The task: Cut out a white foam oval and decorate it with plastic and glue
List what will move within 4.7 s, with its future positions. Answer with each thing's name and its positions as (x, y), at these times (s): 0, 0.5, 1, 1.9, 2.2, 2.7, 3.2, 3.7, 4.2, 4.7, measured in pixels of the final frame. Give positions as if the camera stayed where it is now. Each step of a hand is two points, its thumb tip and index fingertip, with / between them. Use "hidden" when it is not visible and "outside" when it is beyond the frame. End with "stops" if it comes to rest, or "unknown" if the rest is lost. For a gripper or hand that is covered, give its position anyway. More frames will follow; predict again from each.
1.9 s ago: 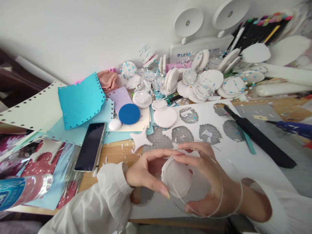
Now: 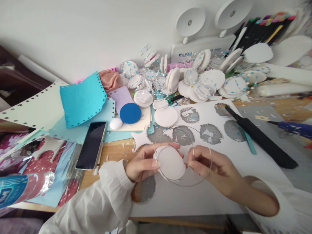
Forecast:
thin looped silver wire: (186, 159) (189, 163) (189, 162) (182, 156) (184, 156) (180, 155) (185, 164) (176, 172) (182, 178) (196, 181)
left hand: (159, 165)/(178, 147) (162, 167)/(180, 148) (162, 169)/(180, 148) (159, 163)/(178, 149) (158, 164)/(178, 144) (158, 162)/(175, 138) (163, 146)/(185, 155) (163, 143)/(177, 152) (169, 150)/(175, 149) (154, 136)/(148, 153)
right hand: (191, 161)/(194, 170) (188, 160)/(191, 167) (189, 159)/(192, 167) (191, 158)/(195, 170) (189, 155)/(191, 165) (186, 161)/(191, 171) (186, 158)/(191, 173) (182, 162)/(187, 173) (181, 168)/(189, 176) (184, 162)/(199, 172)

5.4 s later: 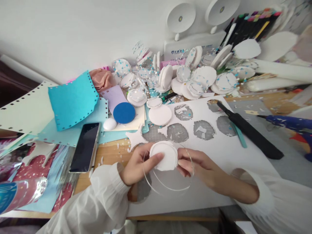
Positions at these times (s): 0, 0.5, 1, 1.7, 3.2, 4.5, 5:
white foam oval: (164, 156) (164, 157) (166, 159) (166, 160) (167, 162) (173, 165) (159, 155)
thin looped silver wire: (169, 172) (170, 171) (173, 177) (181, 179) (176, 177) (201, 189) (179, 156)
left hand: (164, 154)/(169, 154) (166, 154)/(170, 155) (167, 159)/(167, 159) (169, 160)/(167, 163) (169, 159)/(171, 159) (166, 213)/(172, 147) (169, 183)/(158, 140)
right hand: (177, 160)/(183, 172) (178, 164)/(182, 172) (179, 169)/(185, 170) (177, 170)/(182, 171) (177, 157)/(188, 174) (181, 153)/(194, 174) (179, 172)/(179, 170)

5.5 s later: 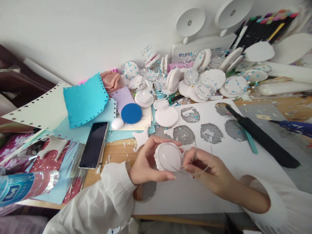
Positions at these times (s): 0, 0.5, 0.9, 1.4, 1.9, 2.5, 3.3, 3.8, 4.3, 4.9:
white foam oval: (168, 158) (170, 159) (171, 157) (171, 162) (169, 161) (170, 168) (172, 164) (172, 162) (182, 171) (176, 165)
thin looped silver wire: (186, 157) (186, 156) (188, 153) (188, 158) (184, 154) (182, 163) (181, 161) (179, 158) (178, 161) (184, 169)
left hand: (175, 185)/(169, 147) (177, 196)/(167, 150) (174, 183)/(173, 143) (174, 190)/(178, 148) (172, 184)/(178, 148) (183, 201)/(184, 139) (183, 179)/(172, 146) (185, 202)/(165, 125) (162, 137)/(193, 148) (168, 146)/(187, 147)
right hand: (185, 165)/(188, 170) (184, 166)/(189, 172) (187, 167)/(189, 165) (186, 177)/(184, 155) (184, 173)/(181, 156) (181, 186)/(178, 168) (181, 176)/(179, 164) (185, 162)/(179, 155) (198, 161)/(178, 159) (189, 151)/(189, 152)

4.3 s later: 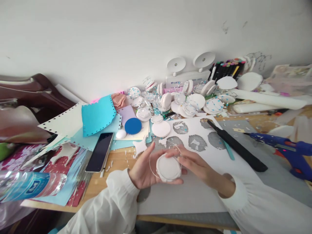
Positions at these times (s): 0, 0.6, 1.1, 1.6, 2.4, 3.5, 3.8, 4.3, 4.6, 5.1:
white foam oval: (169, 168) (165, 163) (166, 164) (165, 169) (169, 172) (160, 155) (162, 156) (163, 158) stops
thin looped silver wire: (166, 159) (172, 167) (174, 168) (174, 174) (185, 177) (173, 162) (174, 151) (178, 158) (179, 159) (181, 159)
left hand: (155, 142)/(178, 152) (159, 148)/(174, 150) (163, 147)/(179, 156) (162, 146)/(182, 161) (168, 172)/(185, 166) (168, 169)/(161, 140) (169, 171)/(163, 147) (171, 173)/(166, 144) (174, 175)/(170, 152) (166, 161)/(168, 152)
right hand: (179, 158)/(166, 159) (175, 153)/(175, 154) (175, 151)/(179, 156) (174, 156)/(175, 160) (177, 159)/(175, 162) (176, 172)/(170, 162) (176, 178)/(172, 173) (185, 166)/(181, 170) (186, 165)/(182, 170) (182, 175)/(176, 181)

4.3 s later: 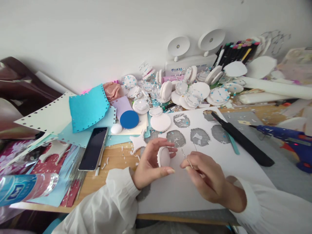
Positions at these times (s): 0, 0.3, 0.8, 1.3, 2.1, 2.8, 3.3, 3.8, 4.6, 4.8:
white foam oval: (164, 158) (164, 160) (164, 159) (166, 161) (165, 157) (176, 175) (174, 186) (172, 181) (172, 166) (170, 156)
thin looped silver wire: (181, 157) (183, 159) (185, 158) (182, 159) (168, 168) (168, 186) (167, 194) (170, 190) (173, 176) (174, 166)
left hand: (174, 175)/(167, 142) (177, 177)/(172, 151) (168, 161)/(170, 149) (169, 158)/(172, 148) (156, 149)/(153, 163) (170, 171)/(171, 173) (169, 173)/(172, 175) (170, 168)/(166, 176) (167, 155)/(167, 165) (154, 147)/(161, 150)
right hand: (190, 166)/(185, 171) (191, 165)/(186, 171) (185, 176)/(179, 183) (182, 178)/(174, 175) (185, 186)/(182, 176) (180, 169)/(176, 175) (180, 183)/(182, 182) (178, 171)/(184, 174) (179, 158)/(180, 161) (182, 151)/(182, 157)

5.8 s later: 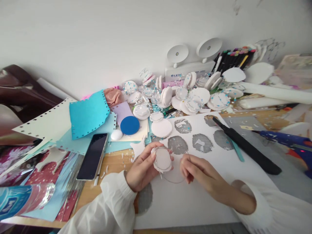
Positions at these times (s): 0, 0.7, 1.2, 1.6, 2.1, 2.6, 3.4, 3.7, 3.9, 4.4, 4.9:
white foam oval: (162, 160) (165, 167) (168, 167) (163, 166) (162, 171) (163, 179) (162, 168) (160, 162) (164, 162) (169, 169) (171, 174)
thin looped silver wire: (172, 166) (175, 168) (177, 172) (170, 168) (170, 174) (171, 183) (164, 163) (166, 161) (168, 161) (172, 165) (174, 170)
left hand: (157, 154)/(162, 146) (165, 169)/(165, 152) (175, 187)/(169, 157) (165, 169)/(168, 151) (164, 173)/(171, 149) (163, 176)/(177, 158) (162, 181)/(160, 141) (164, 186)/(157, 137) (159, 169)/(164, 144) (164, 177)/(166, 170) (169, 186)/(161, 182)
right hand: (184, 160)/(188, 178) (182, 159)/(178, 151) (184, 184)/(182, 176) (192, 179)/(176, 172) (190, 179)/(174, 179) (185, 179)/(173, 179) (184, 161)/(182, 154) (179, 161)/(179, 167) (183, 157)/(182, 164) (184, 153)/(184, 160) (185, 154)/(185, 164)

